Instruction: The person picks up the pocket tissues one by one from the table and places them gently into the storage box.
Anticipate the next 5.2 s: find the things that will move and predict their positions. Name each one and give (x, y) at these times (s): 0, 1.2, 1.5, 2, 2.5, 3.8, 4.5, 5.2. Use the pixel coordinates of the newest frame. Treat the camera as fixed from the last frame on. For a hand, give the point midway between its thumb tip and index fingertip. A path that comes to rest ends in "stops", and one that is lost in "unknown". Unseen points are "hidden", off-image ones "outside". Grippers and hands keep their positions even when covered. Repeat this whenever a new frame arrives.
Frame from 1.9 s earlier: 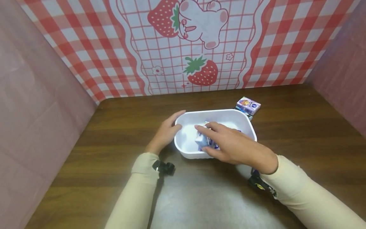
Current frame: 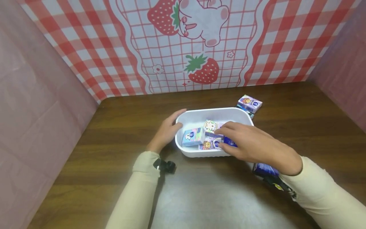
right hand: (220, 141) (235, 137) (239, 136) (246, 136) (252, 141) (250, 148) (250, 156) (250, 157)

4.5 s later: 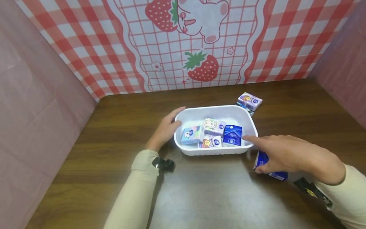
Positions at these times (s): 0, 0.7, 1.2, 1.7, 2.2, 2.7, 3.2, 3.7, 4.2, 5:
dark blue tissue pack: (270, 167) (270, 166) (269, 165) (272, 160) (271, 155) (270, 150) (271, 148) (271, 146) (271, 142) (263, 137)
right hand: (250, 154) (250, 155) (250, 153) (254, 148) (256, 143) (257, 137) (259, 135) (260, 134) (259, 131) (253, 125)

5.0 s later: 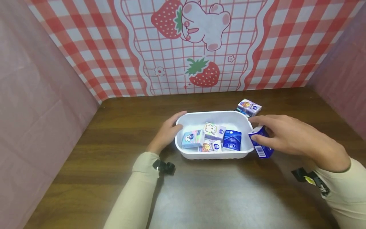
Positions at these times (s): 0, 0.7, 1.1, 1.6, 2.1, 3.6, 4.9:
dark blue tissue pack: (261, 142) (259, 139) (258, 137) (255, 133) (247, 130) (238, 126) (232, 125)
right hand: (252, 130) (250, 127) (250, 124) (248, 121) (242, 120) (234, 121) (238, 118)

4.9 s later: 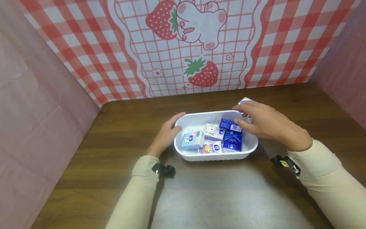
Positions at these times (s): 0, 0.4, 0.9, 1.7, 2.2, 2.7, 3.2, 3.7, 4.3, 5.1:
right hand: (237, 117) (243, 112) (247, 111) (248, 117) (245, 122) stops

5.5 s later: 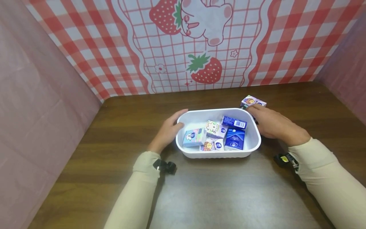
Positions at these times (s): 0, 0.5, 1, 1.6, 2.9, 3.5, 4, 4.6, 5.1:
right hand: (246, 121) (247, 120) (248, 120) (250, 117) (255, 111) (257, 108) (259, 105) stops

